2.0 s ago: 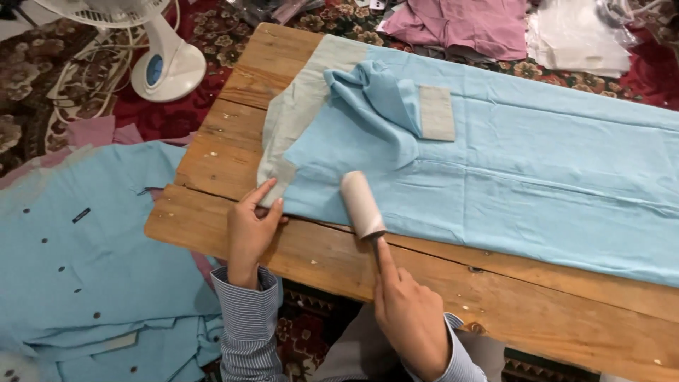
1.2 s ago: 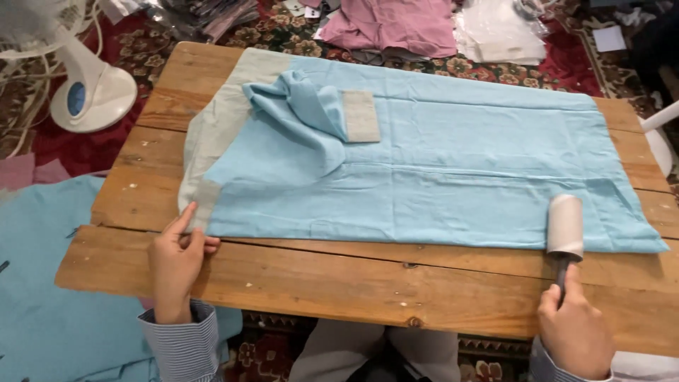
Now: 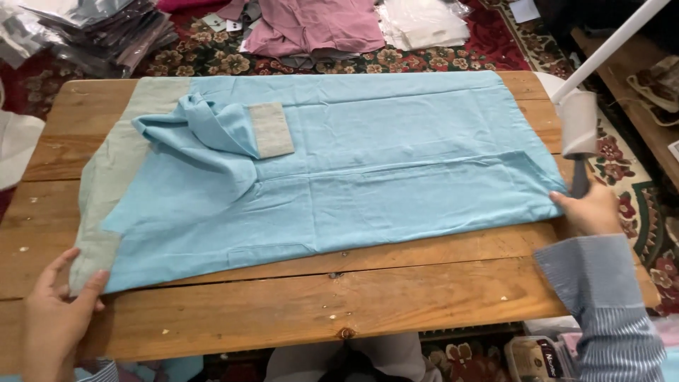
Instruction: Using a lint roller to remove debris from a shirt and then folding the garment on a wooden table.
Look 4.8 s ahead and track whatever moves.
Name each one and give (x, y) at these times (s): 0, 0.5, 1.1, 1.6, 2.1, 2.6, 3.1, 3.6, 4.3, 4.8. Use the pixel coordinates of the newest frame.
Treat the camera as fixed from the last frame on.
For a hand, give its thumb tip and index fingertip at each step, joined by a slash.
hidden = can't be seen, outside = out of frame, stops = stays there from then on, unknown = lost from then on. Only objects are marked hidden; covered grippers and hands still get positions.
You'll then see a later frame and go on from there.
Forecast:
lint roller with dark handle: (578, 133) (610, 190) (409, 213) (242, 220) (175, 208) (145, 201) (153, 192) (321, 197) (184, 105) (218, 168)
light blue shirt with grey yoke and cuffs: (316, 175) (355, 199) (341, 210) (316, 210) (311, 199) (324, 181) (334, 175) (317, 181) (323, 182) (319, 191)
left hand: (102, 281)/(77, 255) (112, 280)/(78, 237) (279, 102)/(278, 100) (206, 33)/(213, 38) (199, 229)/(213, 232) (248, 217)/(252, 194) (229, 282)/(197, 247) (101, 373)/(89, 328) outside/(70, 345) outside/(89, 336)
right hand: (557, 200)/(572, 201) (596, 244)/(604, 253) (449, 259)/(455, 233) (288, 247)/(289, 231) (268, 215)/(269, 202) (267, 213)/(264, 204) (271, 213)/(264, 206) (369, 175)/(349, 171) (253, 168)/(233, 137) (270, 182)/(261, 174)

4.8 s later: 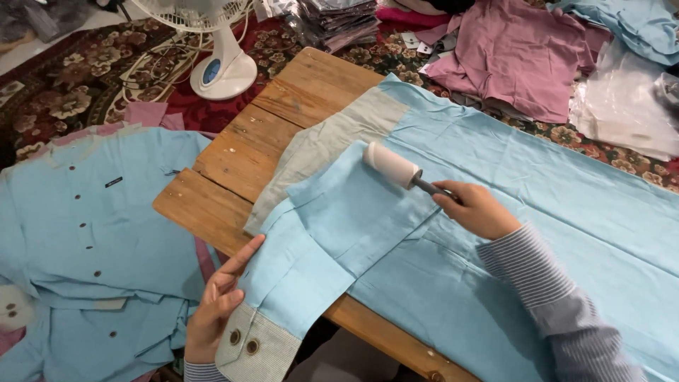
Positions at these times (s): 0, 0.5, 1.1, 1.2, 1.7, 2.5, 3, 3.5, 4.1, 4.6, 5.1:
lint roller with dark handle: (399, 170) (392, 160) (327, 224) (339, 252) (352, 258) (364, 181) (387, 200) (454, 165) (443, 164) (351, 242) (370, 181)
light blue shirt with grey yoke and cuffs: (499, 239) (495, 230) (494, 238) (498, 238) (492, 240) (496, 236) (499, 235) (487, 237) (481, 235) (491, 232) (490, 229)
left hand: (243, 300)/(260, 243) (249, 302)/(261, 242) (251, 302)/(262, 245) (250, 302)/(261, 246) (256, 299)/(266, 246) (257, 308)/(245, 237) (264, 243)/(271, 182) (338, 186)/(330, 151) (366, 160)/(363, 142) (299, 206)/(295, 159) (293, 213)/(275, 172)
right hand: (437, 203)/(429, 192) (401, 211)/(405, 181) (369, 275)/(360, 240) (386, 301)/(376, 260) (399, 310)/(388, 268) (390, 230)/(391, 205) (426, 245)/(421, 216) (475, 211)/(468, 196) (466, 215)/(458, 198) (408, 285)/(393, 254) (406, 230)/(396, 203)

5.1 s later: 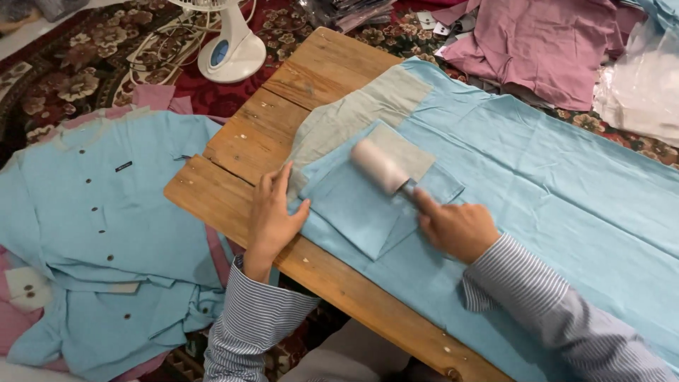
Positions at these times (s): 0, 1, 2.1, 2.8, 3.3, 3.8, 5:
lint roller with dark handle: (386, 172) (414, 178) (409, 283) (512, 363) outside outside outside
light blue shirt with grey yoke and cuffs: (509, 223) (509, 224) (496, 234) (484, 238) (471, 237) (463, 233) (448, 265)
left hand: (307, 204)/(290, 162) (307, 204)/(288, 162) (303, 202)/(272, 165) (280, 238)/(261, 201) (264, 226)/(253, 199) unknown
right hand: (423, 223)/(413, 195) (441, 236)/(436, 206) (457, 353)/(447, 306) outside outside outside outside

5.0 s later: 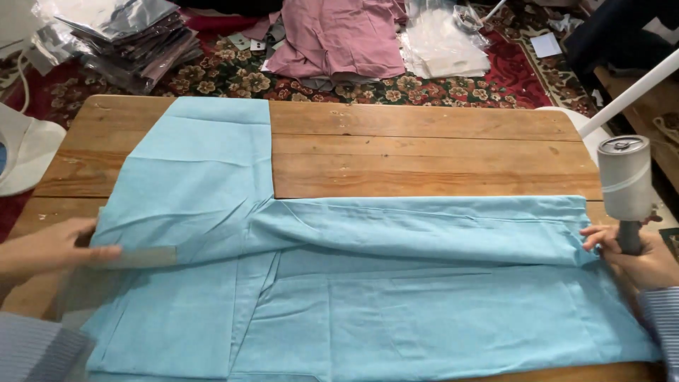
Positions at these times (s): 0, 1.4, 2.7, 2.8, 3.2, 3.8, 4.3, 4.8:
lint roller with dark handle: (626, 188) (634, 161) (620, 106) (579, 112) (603, 120) (566, 126) (573, 136) (506, 170)
light blue shirt with grey yoke and cuffs: (329, 265) (337, 280) (350, 272) (350, 271) (355, 274) (349, 273) (350, 274) (354, 269)
left hand: (120, 255)/(117, 246) (114, 231)/(99, 203) (117, 173)/(118, 188) (141, 175)/(132, 190) (159, 192)/(160, 199) (229, 190)/(232, 181) (228, 188)/(224, 188) (299, 230)/(304, 180)
right hand: (604, 256)/(614, 254) (599, 229)/(609, 231) (601, 171)/(602, 170) (581, 173)/(590, 169) (595, 177)/(601, 175) (572, 184)/(573, 168) (583, 195)/(582, 184) (518, 235)/(537, 236)

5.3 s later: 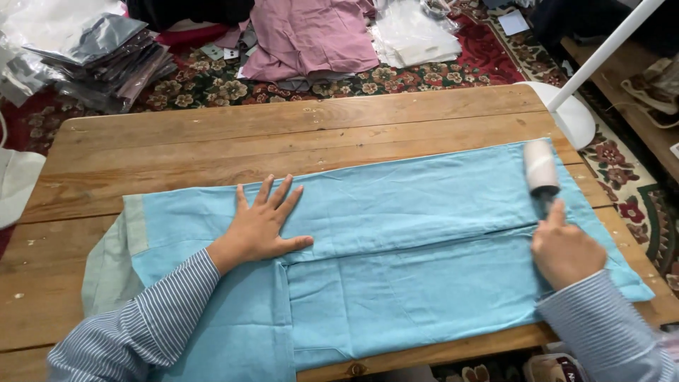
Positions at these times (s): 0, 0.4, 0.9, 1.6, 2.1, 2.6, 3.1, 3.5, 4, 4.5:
lint roller with dark handle: (542, 175) (483, 189) (518, 173) (415, 193) (400, 187) (346, 154) (320, 213) (278, 178) (216, 216) (167, 217)
light blue shirt with grey yoke and cuffs: (350, 260) (347, 259) (343, 259) (339, 260) (342, 260) (337, 262) (350, 258) (340, 265) stops
left hand: (309, 240)/(298, 188) (308, 239)/(296, 186) (307, 239)/(295, 187) (272, 213)/(264, 183) (145, 196)/(141, 196) (108, 213)/(107, 209) (121, 209)/(97, 191) (128, 233)/(128, 199) (126, 235)/(125, 198) (123, 232)/(123, 196)
right hand: (539, 225)/(557, 211) (504, 248)/(503, 213) (534, 224)/(538, 195) (446, 253)/(442, 220) (430, 245)/(422, 207) (396, 171)/(389, 156) (377, 207)/(355, 197) (337, 198)/(313, 182) (276, 199)/(250, 191) (234, 198)/(206, 191)

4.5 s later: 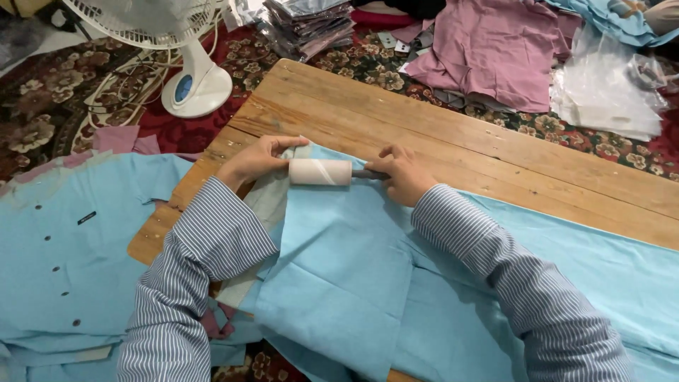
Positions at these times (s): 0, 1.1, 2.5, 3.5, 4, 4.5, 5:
lint roller with dark handle: (329, 173) (398, 176) (456, 273) (535, 231) (619, 247) outside outside
light blue shirt with grey yoke and cuffs: (451, 289) (452, 296) (454, 295) (455, 290) (452, 291) (445, 286) (425, 278)
left hand: (295, 168)/(306, 140) (297, 171)/(307, 140) (290, 170)/(305, 140) (291, 171)/(305, 141) (290, 171)/(304, 142) (292, 168)/(305, 137) (288, 155)/(301, 128)
right hand: (386, 184)/(368, 167) (447, 218)/(436, 190) (535, 293)/(495, 267) (603, 278)/(575, 249) (652, 328)/(649, 291) outside outside

